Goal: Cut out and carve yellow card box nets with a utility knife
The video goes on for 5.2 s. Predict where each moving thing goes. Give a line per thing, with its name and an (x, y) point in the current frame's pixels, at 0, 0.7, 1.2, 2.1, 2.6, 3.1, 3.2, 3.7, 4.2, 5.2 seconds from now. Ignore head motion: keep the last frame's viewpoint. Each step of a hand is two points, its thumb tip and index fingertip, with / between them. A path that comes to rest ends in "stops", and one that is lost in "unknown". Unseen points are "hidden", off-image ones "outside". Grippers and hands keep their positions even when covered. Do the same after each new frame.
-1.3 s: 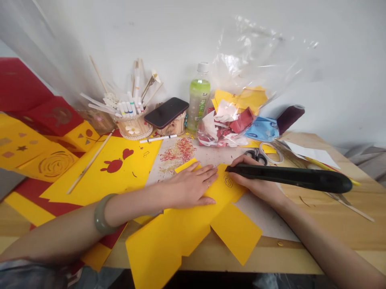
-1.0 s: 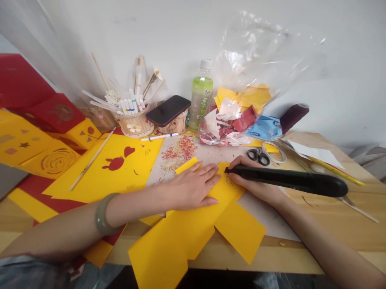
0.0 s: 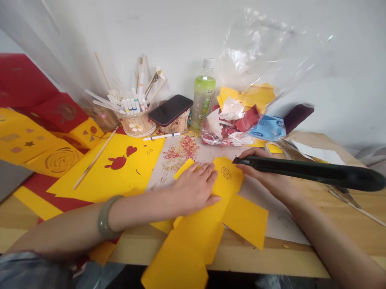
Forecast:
black utility knife: (310, 171) (265, 158) (269, 176) (273, 179) (269, 174) (269, 179) (268, 180) (271, 180) (272, 178) (272, 173)
yellow card box net: (200, 221) (239, 213) (236, 214) (236, 216) stops
left hand: (220, 197)/(216, 171) (212, 194)/(209, 176) (211, 189)/(210, 174) (211, 191)/(209, 175) (212, 192)/(209, 175) (212, 192)/(210, 175) (212, 191)/(209, 176) (212, 191)/(207, 176) (210, 191)/(208, 176) (210, 191)/(210, 174)
right hand: (239, 164)/(240, 160) (217, 166)/(219, 163) (215, 170)/(217, 167) (217, 172)/(217, 170) (217, 170)/(216, 167) (217, 171)/(216, 168) (217, 171)/(216, 169) (217, 173)/(218, 170) stops

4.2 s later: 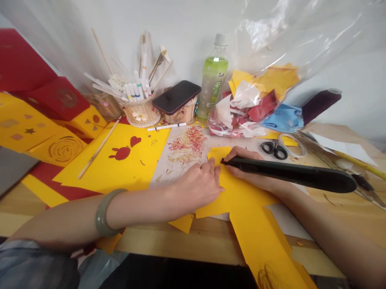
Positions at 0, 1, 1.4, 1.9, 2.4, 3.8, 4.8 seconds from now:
black utility knife: (291, 173) (292, 166) (288, 169) (288, 169) (288, 173) (349, 147) (290, 183)
yellow card box net: (247, 213) (247, 213) (248, 213) (247, 213) (247, 213) (223, 209) (222, 209)
left hand: (218, 185)/(216, 169) (218, 184)/(218, 166) (220, 185)/(220, 167) (219, 185)/(221, 166) (219, 185)/(219, 167) (210, 182)/(219, 160) (214, 178)/(220, 161)
right hand: (229, 167)/(228, 163) (230, 166)/(229, 162) (229, 167)/(227, 163) (229, 167)/(226, 162) (228, 168)/(227, 163) (246, 152)/(246, 155) (230, 169)/(229, 165)

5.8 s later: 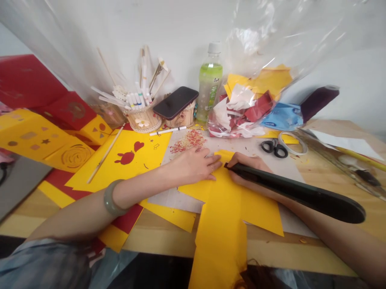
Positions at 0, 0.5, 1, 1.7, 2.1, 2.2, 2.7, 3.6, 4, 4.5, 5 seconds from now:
black utility knife: (296, 191) (302, 189) (300, 179) (299, 174) (301, 168) (299, 168) (302, 171) (308, 174) (302, 177) (304, 179) (307, 178)
yellow card box net: (223, 210) (223, 210) (212, 209) (209, 209) (208, 208) (208, 208) (193, 201) (192, 197) stops
left hand: (214, 179)/(220, 162) (214, 179)/(220, 162) (213, 173)/(221, 166) (213, 171)/(223, 167) (211, 170)/(223, 168) (212, 170)/(222, 168) (213, 194)/(222, 173) (209, 178)/(223, 174) stops

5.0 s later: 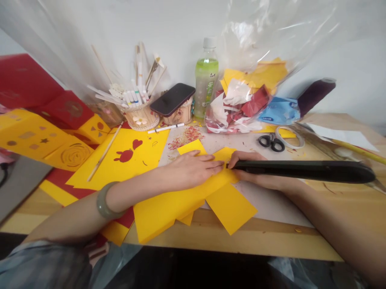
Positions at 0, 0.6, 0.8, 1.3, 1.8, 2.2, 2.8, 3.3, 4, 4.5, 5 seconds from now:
black utility knife: (302, 169) (300, 170) (303, 181) (305, 173) (301, 170) (299, 170) (308, 162) (309, 174) (328, 195) (325, 196) (313, 173)
yellow card box net: (191, 192) (191, 191) (192, 192) (191, 192) (191, 192) (191, 192) (190, 192) (191, 192) (200, 205) (200, 204) (198, 157)
left hand: (209, 172)/(222, 168) (208, 172)/(223, 168) (209, 173)/(223, 168) (208, 173)/(223, 168) (208, 170)/(221, 165) (206, 168)/(219, 164) (205, 172)/(221, 165) (216, 183)/(221, 149) (221, 166)/(222, 162) (214, 140)/(212, 143) (222, 165)/(218, 147)
right hand: (233, 172)/(232, 170) (231, 171)/(232, 167) (230, 172)/(232, 169) (231, 172)/(235, 168) (231, 169)/(234, 167) (232, 169)/(233, 166) (237, 157)/(238, 155) (240, 154)/(241, 148) (242, 159)/(245, 158) (242, 161)/(243, 160) (245, 148)/(246, 144)

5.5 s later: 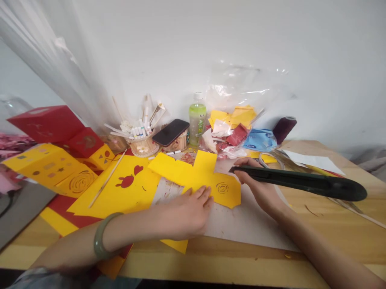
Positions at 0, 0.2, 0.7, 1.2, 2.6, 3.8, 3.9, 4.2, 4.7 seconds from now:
black utility knife: (299, 181) (276, 179) (284, 180) (268, 188) (270, 196) (264, 218) (264, 219) (270, 220) (284, 211)
left hand: (206, 219)/(213, 200) (200, 217)/(215, 205) (200, 214)/(214, 207) (203, 212)/(214, 203) (207, 214)/(218, 203) (204, 214)/(217, 201) (204, 214)/(217, 202) (204, 214)/(216, 201) (201, 212)/(216, 202)
right hand: (236, 172)/(236, 169) (225, 180)/(227, 179) (228, 176)/(230, 174) (221, 187)/(223, 185) (221, 191)/(223, 188) (219, 196)/(223, 195) (219, 197)/(223, 195) (222, 199)/(225, 199) (229, 204)/(228, 204)

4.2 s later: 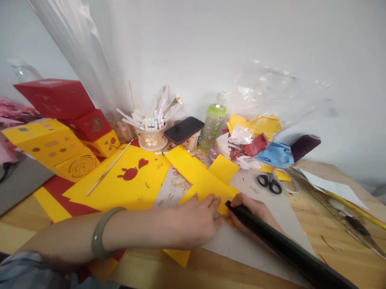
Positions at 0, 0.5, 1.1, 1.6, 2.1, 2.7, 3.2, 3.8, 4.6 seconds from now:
black utility knife: (289, 250) (308, 244) (294, 214) (291, 221) (290, 217) (292, 252) (295, 254) (301, 249) (282, 222)
right hand: (232, 213)/(236, 214) (239, 220)/(238, 220) (230, 201)/(231, 197) (228, 204)/(230, 201) (229, 203)/(230, 201) (231, 208)/(232, 210) (230, 210)/(234, 212) (231, 213)/(234, 212) (229, 202)/(231, 199)

